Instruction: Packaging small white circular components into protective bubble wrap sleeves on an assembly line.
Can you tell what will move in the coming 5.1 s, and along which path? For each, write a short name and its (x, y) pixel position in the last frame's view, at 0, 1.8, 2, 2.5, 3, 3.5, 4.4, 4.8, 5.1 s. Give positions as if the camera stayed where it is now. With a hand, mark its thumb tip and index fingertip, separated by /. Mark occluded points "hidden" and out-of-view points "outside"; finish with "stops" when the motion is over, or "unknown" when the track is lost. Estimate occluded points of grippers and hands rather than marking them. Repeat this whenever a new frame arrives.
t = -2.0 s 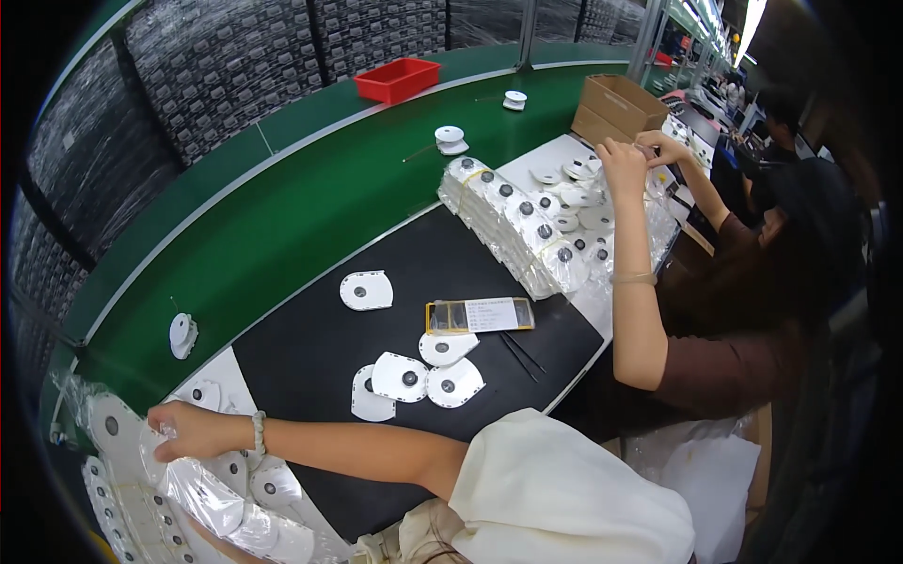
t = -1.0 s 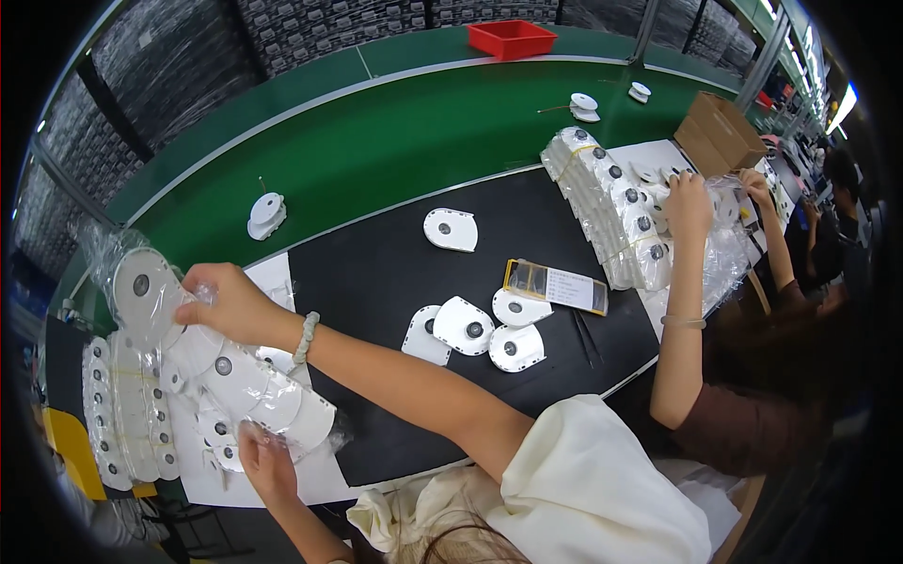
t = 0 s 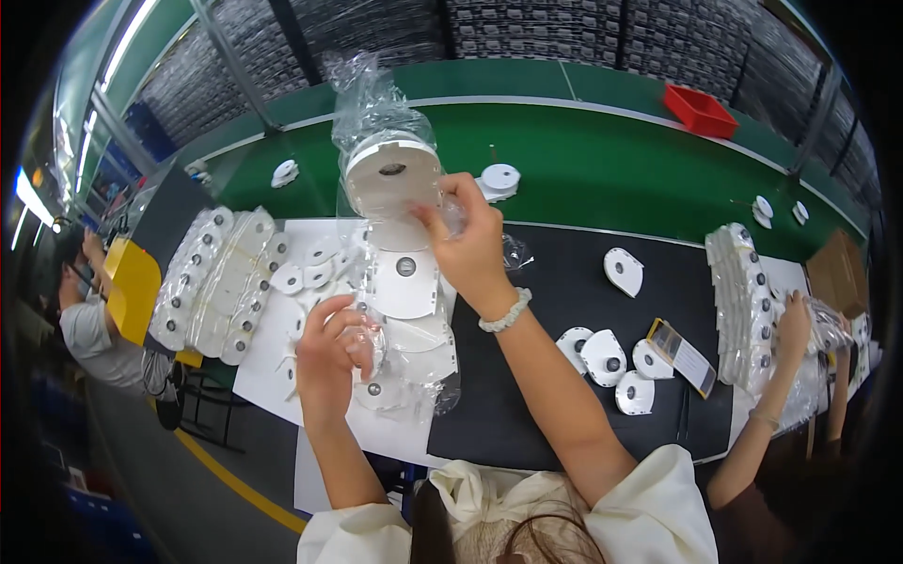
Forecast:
clear plastic sleeve for white discs: (398, 240) (381, 279) (380, 274) (356, 297) (343, 294) (317, 284) (314, 253) (325, 251) (305, 259)
left hand: (301, 332)/(341, 299) (354, 281)/(372, 280) (330, 285)/(341, 283) (280, 275)/(286, 274) (278, 278)/(274, 265) (248, 287)/(269, 273) (257, 280)/(275, 287) (257, 271)/(282, 272) (257, 251)/(274, 250)
right hand: (416, 205)/(434, 194) (398, 239)/(423, 234) (389, 248)/(417, 236) (353, 256)/(367, 253) (331, 259)/(343, 250) (313, 226)/(320, 242) (336, 178)/(329, 194) (322, 198)/(342, 213) (313, 240)/(322, 245)

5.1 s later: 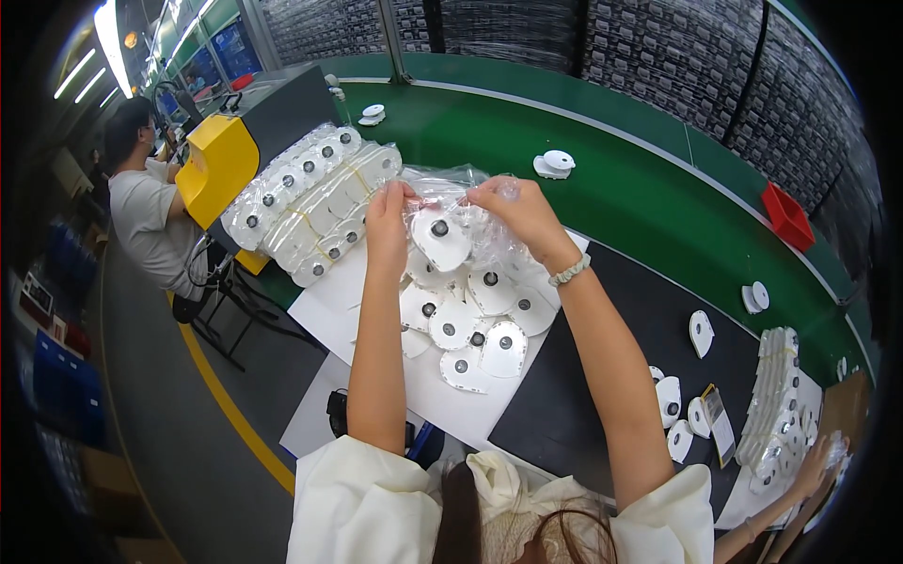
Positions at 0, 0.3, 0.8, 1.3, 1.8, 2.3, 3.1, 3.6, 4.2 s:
clear plastic sleeve for white discs: (449, 211) (451, 213) (452, 195) (531, 191) hidden hidden (589, 333) (605, 273) (567, 301)
clear plastic sleeve of white discs: (289, 180) (289, 180) (289, 180) (289, 180) (289, 180) (289, 180) (289, 180) (310, 179) (409, 147)
left hand: (398, 184)/(413, 190) (405, 181)/(411, 190) (398, 189)/(378, 171) (516, 260)/(493, 214) (504, 311)/(524, 302) (490, 338)/(467, 268) (537, 322)/(540, 295) (298, 204)/(284, 178) (356, 214)/(338, 175)
right hand: (474, 197)/(474, 206) (488, 189)/(490, 199) (485, 178)/(492, 177) (626, 182)/(616, 190) (521, 283)/(547, 257) (494, 274)/(476, 269) (576, 313)/(569, 290) (631, 223)/(613, 253) (551, 278)/(547, 220)

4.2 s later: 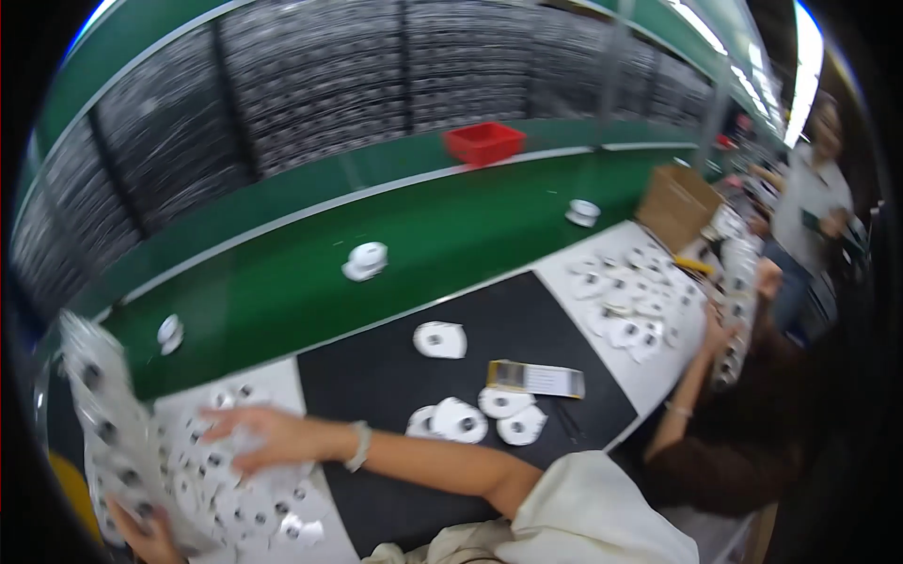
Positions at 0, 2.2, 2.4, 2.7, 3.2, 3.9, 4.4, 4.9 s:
clear plastic sleeve for white discs: (268, 472) hidden hidden hidden hidden hidden (344, 440) (355, 447)
clear plastic sleeve of white discs: (113, 430) (224, 351) (405, 499) (397, 502) (402, 504) (329, 496) (304, 493) (308, 510)
left hand: (133, 508)/(104, 487) (227, 553)/(218, 530) (184, 542)/(186, 518) (179, 517)/(188, 494) outside/(279, 558) (207, 517)/(203, 521) (263, 526)/(243, 512) (301, 544)/(294, 540)
right hand: (236, 474)/(203, 426) (247, 410)/(247, 392) (329, 536)/(312, 505) (331, 550)/(325, 513) (354, 539)/(341, 503) (342, 501)/(341, 483) (345, 479)/(348, 469) (356, 488)/(347, 484)

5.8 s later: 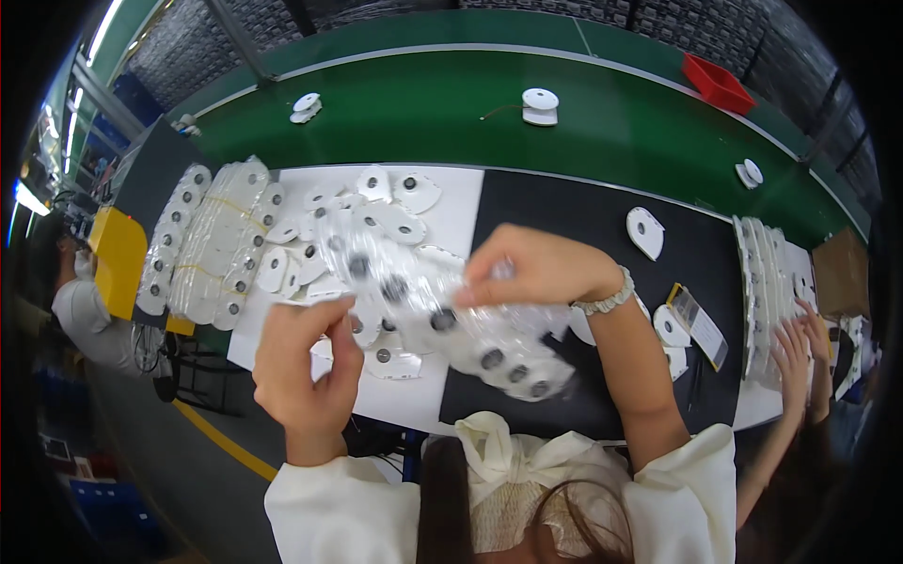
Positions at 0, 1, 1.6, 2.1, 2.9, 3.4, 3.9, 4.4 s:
clear plastic sleeve for white discs: (505, 275) (565, 217) (559, 204) (564, 208) (570, 209) (577, 213) (589, 209) (596, 209)
clear plastic sleeve of white discs: (440, 313) (488, 201) (502, 191) (507, 193) (483, 221) (487, 222) (513, 199) (523, 196)
left hand: (357, 333)/(348, 315) (437, 336)/(413, 330) (433, 381)/(416, 389) (404, 396)/(371, 385) (352, 366)/(356, 372) (349, 364)/(352, 374) (430, 380)/(398, 359) (434, 357)/(413, 342)
right hand: (470, 295)/(482, 299) (562, 129)/(530, 130) (576, 125)/(553, 110) (580, 123)/(544, 115) (587, 119)/(549, 111) (591, 123)/(557, 110) (607, 118)/(573, 99) (618, 116)/(581, 99)

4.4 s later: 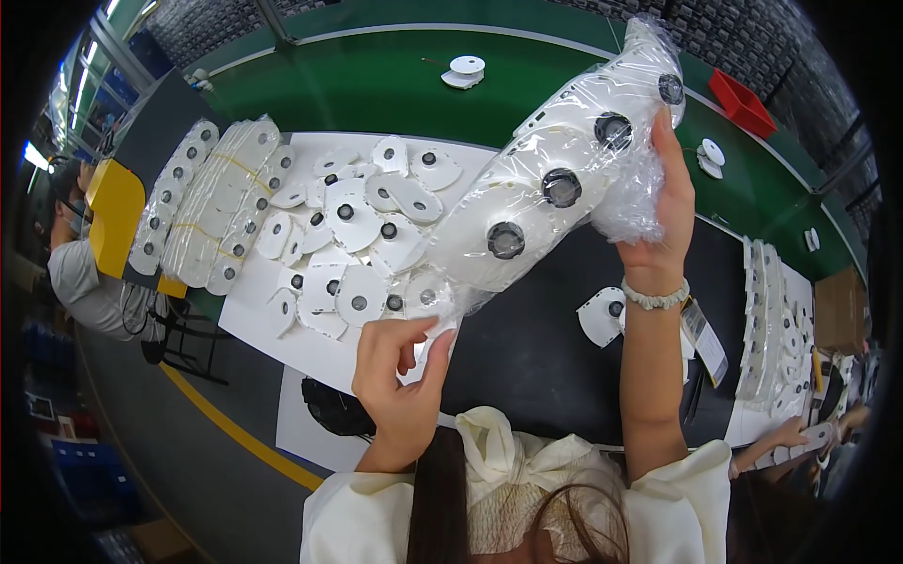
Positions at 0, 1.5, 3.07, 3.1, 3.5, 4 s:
clear plastic sleeve for white discs: (629, 207) (622, 213) (596, 217) (593, 216) (542, 221) (482, 255)
clear plastic sleeve of white discs: (557, 183) (566, 184) (597, 116) (594, 117) (551, 122) (490, 133)
left hand: (444, 340)/(425, 323) (507, 389)/(481, 388) (462, 243)/(447, 239) (460, 241)/(446, 241) (444, 251)/(436, 255) (416, 174)/(410, 190)
right hand: (664, 118)/(626, 95) (672, 127)/(634, 108) (563, 174)/(570, 151) (554, 178)/(566, 154) (505, 184)/(522, 159) (460, 205)/(449, 156)

